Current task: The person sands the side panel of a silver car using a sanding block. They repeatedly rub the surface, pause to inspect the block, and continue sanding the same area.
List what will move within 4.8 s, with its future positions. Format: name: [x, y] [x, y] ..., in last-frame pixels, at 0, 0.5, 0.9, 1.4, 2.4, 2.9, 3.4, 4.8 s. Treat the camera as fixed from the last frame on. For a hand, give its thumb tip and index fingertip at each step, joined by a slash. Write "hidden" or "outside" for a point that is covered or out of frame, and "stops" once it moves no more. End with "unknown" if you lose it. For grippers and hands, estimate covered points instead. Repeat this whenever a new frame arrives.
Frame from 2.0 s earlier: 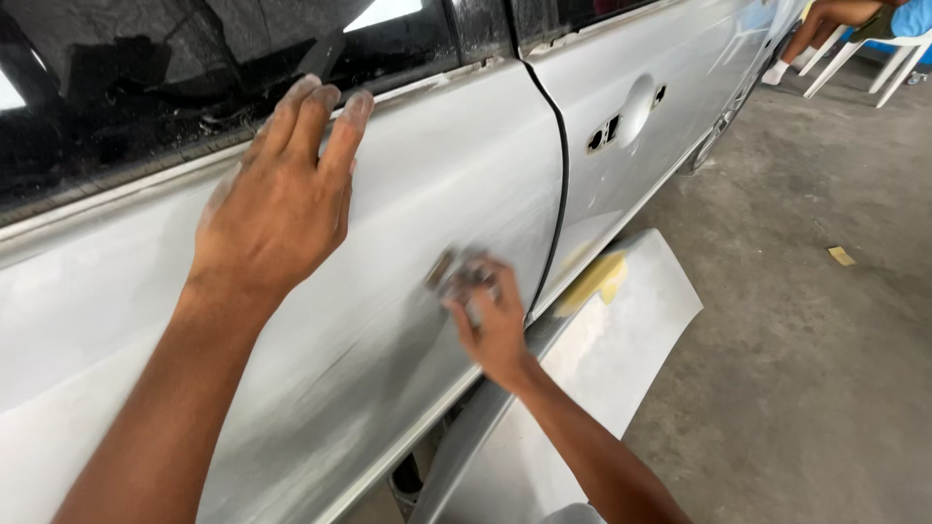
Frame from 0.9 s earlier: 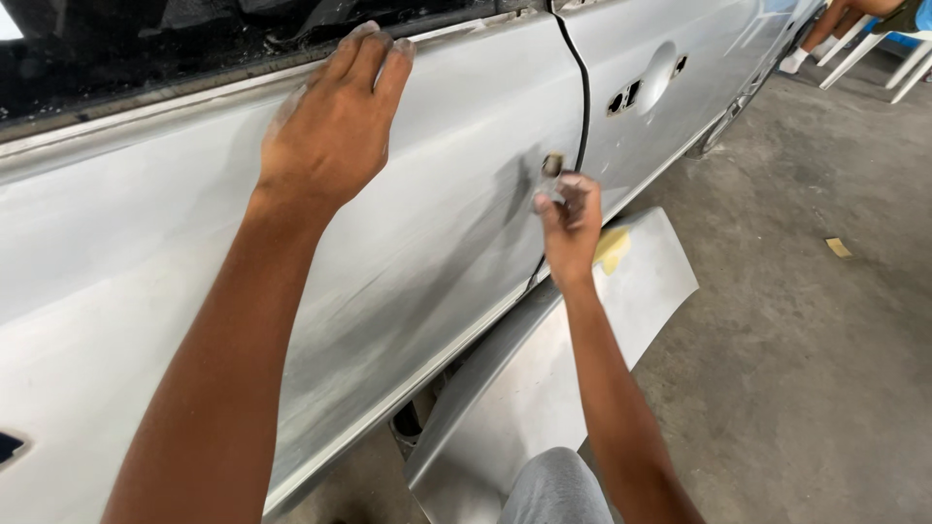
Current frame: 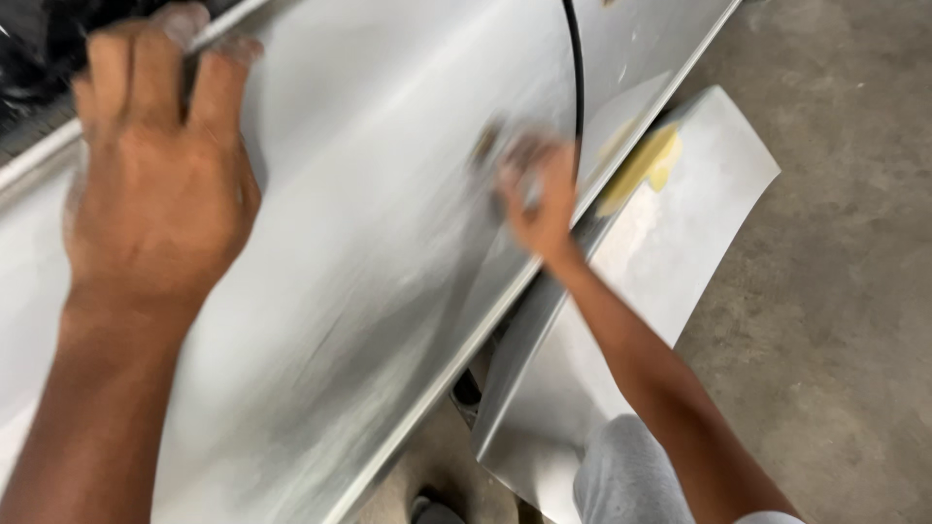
grey sanding block wrapped in sandpaper: [505, 150] [556, 124] [548, 144] [532, 142] [360, 290] [422, 147] [533, 9] [405, 115]
left hand: [196, 110]/[241, 65] [175, 145]/[250, 96] [162, 153]/[248, 112] [133, 164]/[213, 131] [211, 134]/[247, 112] [249, 131]/[264, 82] [258, 87]/[247, 1] [258, 75]/outside
right hand: [508, 171]/[515, 167] [523, 162]/[536, 150] [520, 175]/[527, 164] [503, 176]/[513, 166] [399, 261]/[402, 240] [445, 174]/[451, 161] [487, 46]/[507, 27] [446, 118]/[437, 90]

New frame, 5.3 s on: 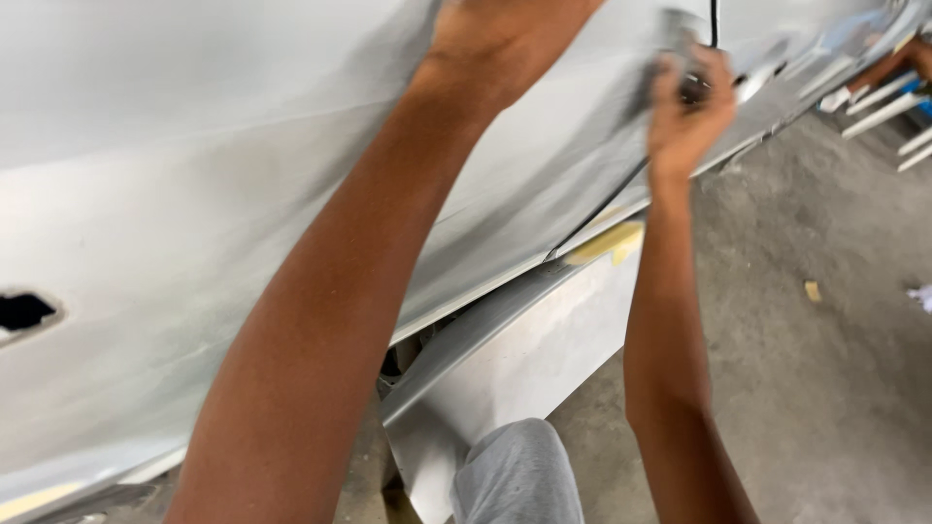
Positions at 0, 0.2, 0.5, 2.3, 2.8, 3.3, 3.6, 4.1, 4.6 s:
grey sanding block wrapped in sandpaper: [683, 47] [579, 92] [691, 50] [643, 43] [706, 36] [648, 83] [700, 69] [625, 99] [574, 119]
right hand: [635, 67]/[651, 56] [593, 101]/[616, 90] [645, 62]/[663, 56] [628, 73]/[646, 61] [666, 42]/[685, 24] [619, 110]/[643, 91] [670, 65]/[694, 48] [612, 121]/[628, 105] [580, 142]/[590, 125]

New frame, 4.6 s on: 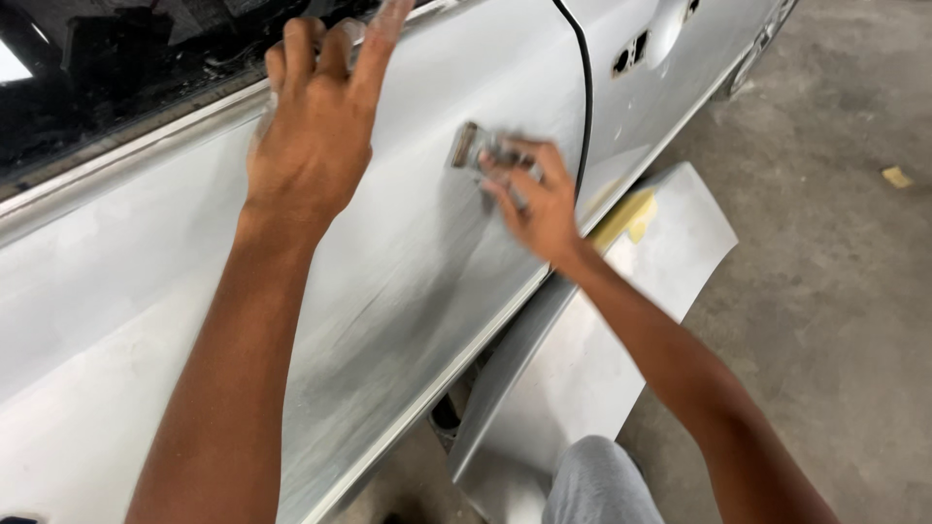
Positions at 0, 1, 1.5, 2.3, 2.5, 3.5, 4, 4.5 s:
grey sanding block wrapped in sandpaper: [482, 150] [562, 72] [572, 64] [567, 99] [438, 181] [431, 193] [421, 165] [386, 175]
left hand: [322, 92]/outside [320, 89]/outside [317, 96]/outside [382, 356]/[409, 308] [473, 430]/[478, 429] [482, 445]/[478, 433] [481, 456]/[477, 442] [477, 461]/[474, 449]
right hand: [500, 166]/[497, 149] [553, 101]/[567, 62] [547, 98]/[560, 48] [525, 115]/[550, 86] [453, 196]/[464, 153] [453, 232]/[468, 194] [431, 217]/[432, 177] [405, 206]/[393, 183]

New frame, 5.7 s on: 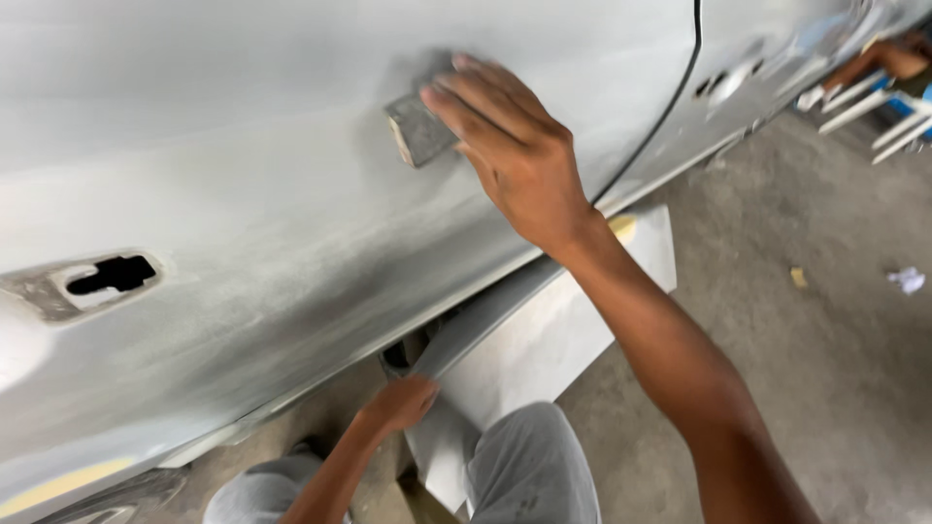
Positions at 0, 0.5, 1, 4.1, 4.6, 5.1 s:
grey sanding block wrapped in sandpaper: [427, 124] [466, 89] [521, 59] hidden [555, 136] [543, 138]
left hand: [436, 395]/[432, 394] [466, 85]/[450, 47] [465, 133]/[457, 59] unknown
right hand: [501, 135]/[492, 95] [511, 108]/[505, 66] [541, 109]/[553, 59] [452, 372]/[446, 358] [447, 350]/[441, 329] [494, 285]/[500, 260]

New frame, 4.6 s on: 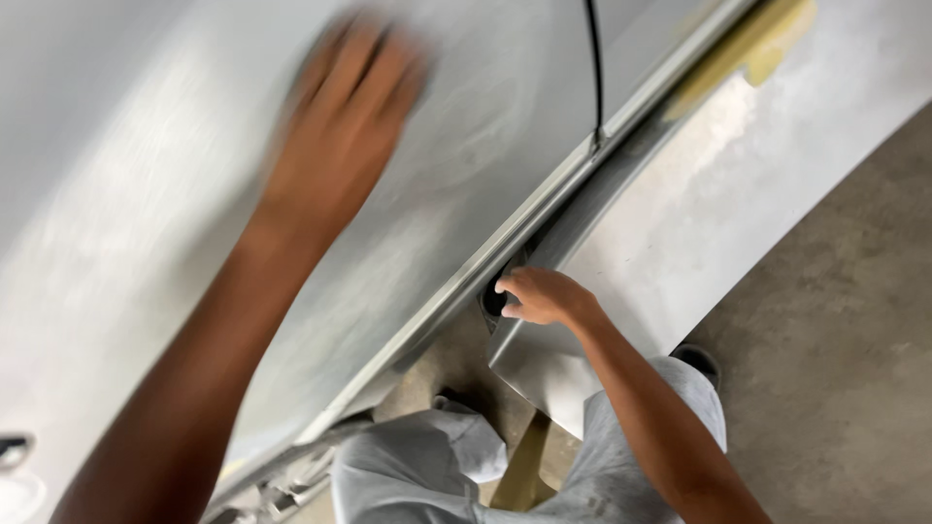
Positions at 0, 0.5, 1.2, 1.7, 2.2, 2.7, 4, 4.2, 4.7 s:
grey sanding block wrapped in sandpaper: [361, 61] [442, 26] [406, 89] outside outside [414, 175] [470, 210] [472, 228] [469, 235]
left hand: [359, 113]/[399, 56] [446, 59]/[467, 23] [429, 73]/[459, 39] outside outside [433, 139]/[467, 111] [477, 234]/[467, 177] [494, 237]/[477, 208] [475, 243]/[470, 211]
right hand: [499, 310]/[497, 284] [511, 231]/[522, 191] [505, 240]/[515, 207] [504, 246]/[511, 210] [493, 271]/[494, 239] [490, 278]/[488, 248] [491, 253]/[485, 214] [480, 267]/[488, 218] [482, 261]/[478, 222]

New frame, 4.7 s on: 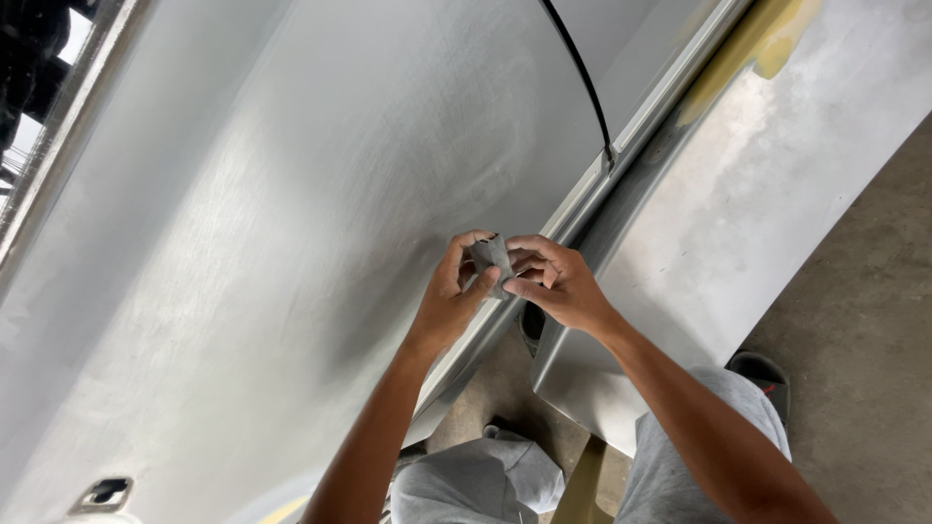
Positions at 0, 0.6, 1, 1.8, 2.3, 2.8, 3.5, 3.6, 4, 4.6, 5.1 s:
grey sanding block wrapped in sandpaper: [492, 262] [510, 266] [531, 284] [538, 289] [536, 278] [567, 11] [512, 26] outside outside outside outside
left hand: [498, 269]/[492, 239] [512, 285]/[505, 232] [512, 278]/[523, 272] [509, 288]/[521, 293] [505, 281]/[517, 275] [226, 88]/[203, 74] [276, 63]/[239, 56] [272, 58]/[239, 59] [282, 50]/[239, 33] [286, 52]/[251, 38] [284, 50]/[242, 24]
right hand: [508, 285]/[500, 248] [513, 300]/[511, 249] [551, 268]/[523, 243] [560, 291]/[543, 278] [543, 281]/[552, 266] [557, 23]/[579, 3] outside outside outside outside outside

